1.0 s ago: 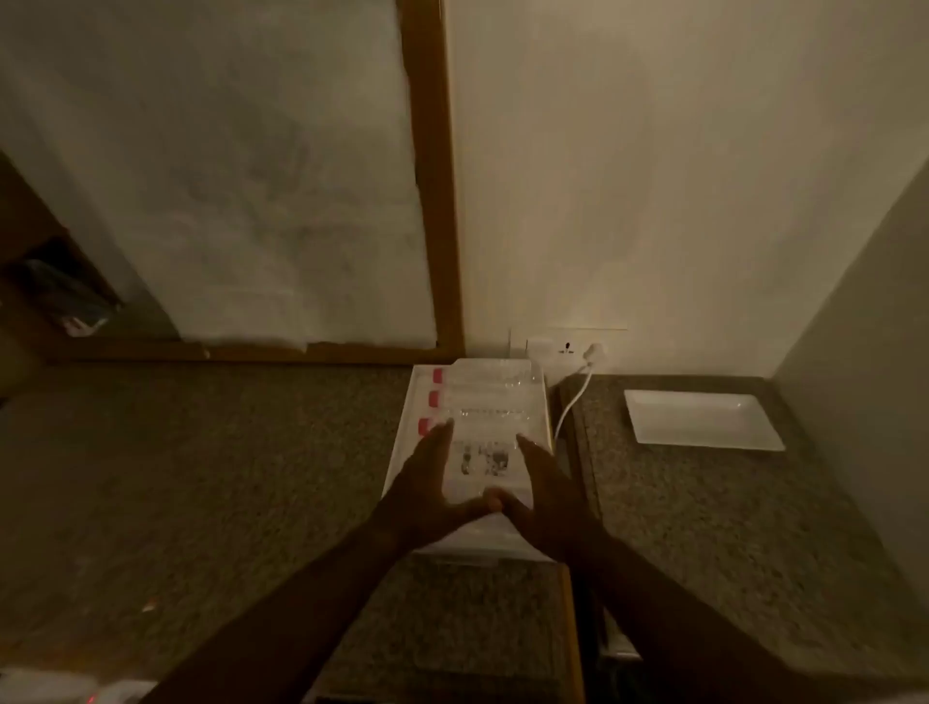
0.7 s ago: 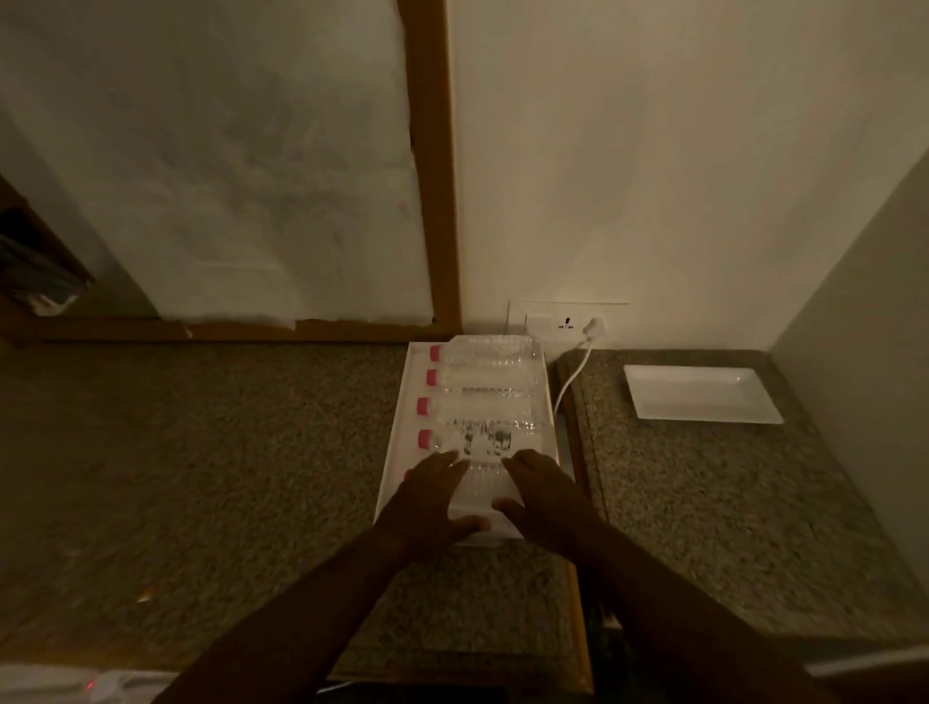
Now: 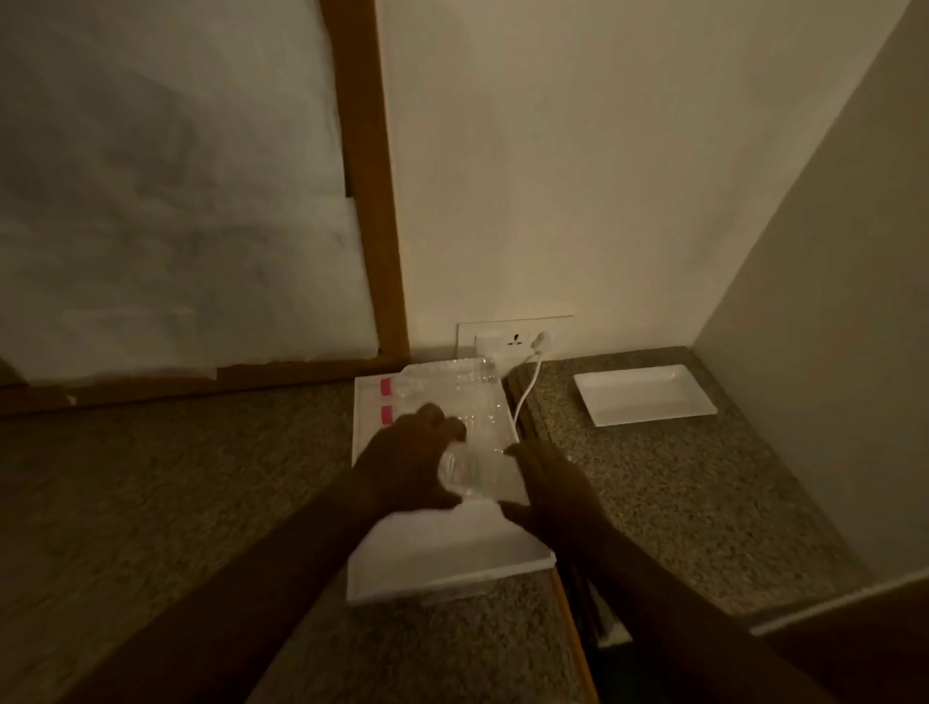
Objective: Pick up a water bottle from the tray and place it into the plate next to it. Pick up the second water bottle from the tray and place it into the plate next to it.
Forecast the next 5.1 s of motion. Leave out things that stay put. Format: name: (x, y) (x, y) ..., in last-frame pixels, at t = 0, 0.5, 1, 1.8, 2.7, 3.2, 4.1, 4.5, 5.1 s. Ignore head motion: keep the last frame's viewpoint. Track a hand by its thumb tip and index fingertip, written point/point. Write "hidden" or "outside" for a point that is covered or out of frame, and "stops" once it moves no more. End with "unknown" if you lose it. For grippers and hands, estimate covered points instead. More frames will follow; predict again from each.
clear water bottle with pink cap: (462, 467) (635, 324) (703, 338) (698, 357) stops
clear water bottle with pink cap: (458, 477) (458, 477) (458, 477) (458, 477) (458, 477) (458, 477) (454, 452) (526, 326) (656, 334)
left hand: (463, 499)/(463, 434) (657, 314)/(624, 283) (725, 335)/(713, 303) (728, 356)/(704, 321) (495, 393)/(468, 337) (435, 476)/(404, 417) (440, 471)/(436, 420) (539, 325)/(485, 275) (678, 332)/(668, 297)
right hand: (498, 504)/(504, 451) (609, 364)/(649, 349) (671, 360)/(706, 348) (672, 373)/(707, 359) (542, 396)/(579, 328) (469, 473)/(476, 401) (483, 477)/(481, 437) (542, 364)/(562, 332) (634, 357)/(658, 353)

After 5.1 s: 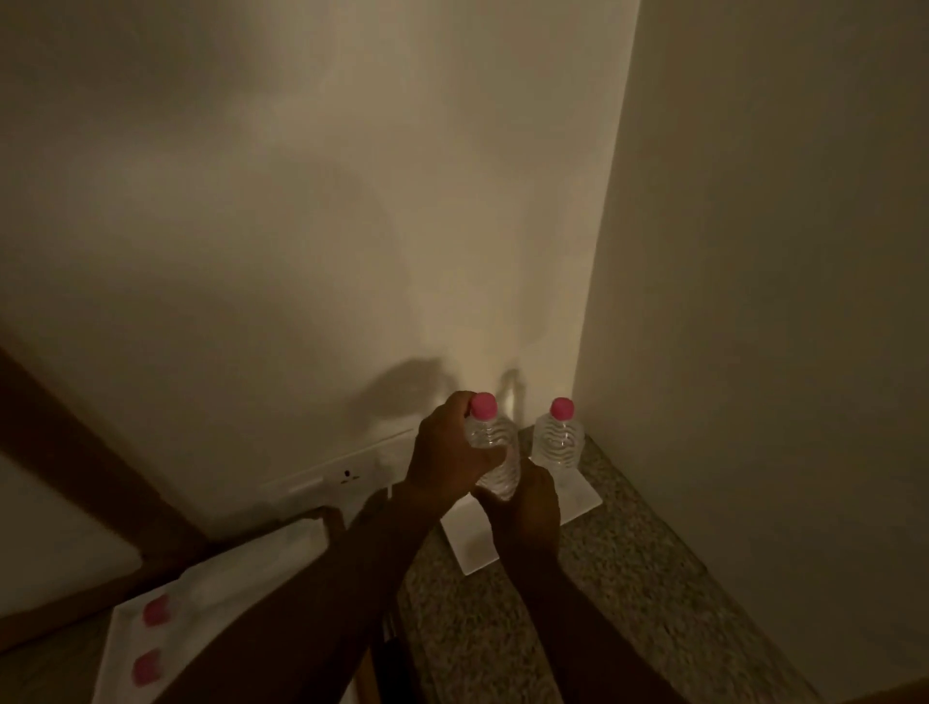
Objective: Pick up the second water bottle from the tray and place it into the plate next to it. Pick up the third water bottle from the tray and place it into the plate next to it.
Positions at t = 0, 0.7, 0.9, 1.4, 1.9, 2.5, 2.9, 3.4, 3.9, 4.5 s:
clear water bottle with pink cap: (493, 447) (516, 459) stops
clear water bottle with pink cap: outside outside outside outside outside outside outside (183, 626) (429, 472) (470, 470)
left hand: (505, 452)/(486, 408) (539, 461)/(519, 425) (536, 464)/(512, 421) (431, 532)/(397, 472) outside/(186, 665) outside/(184, 654) outside/(192, 674) (206, 594)/(180, 556) (448, 472)/(420, 427) (484, 480)/(468, 439)
right hand: (473, 485)/(504, 467) (501, 488)/(525, 478) (501, 487)/(526, 480) (457, 546)/(489, 500) outside/(276, 603) outside/(260, 639) (277, 701)/(269, 667) (267, 643)/(305, 565) (430, 518)/(461, 493) (466, 508)/(485, 498)

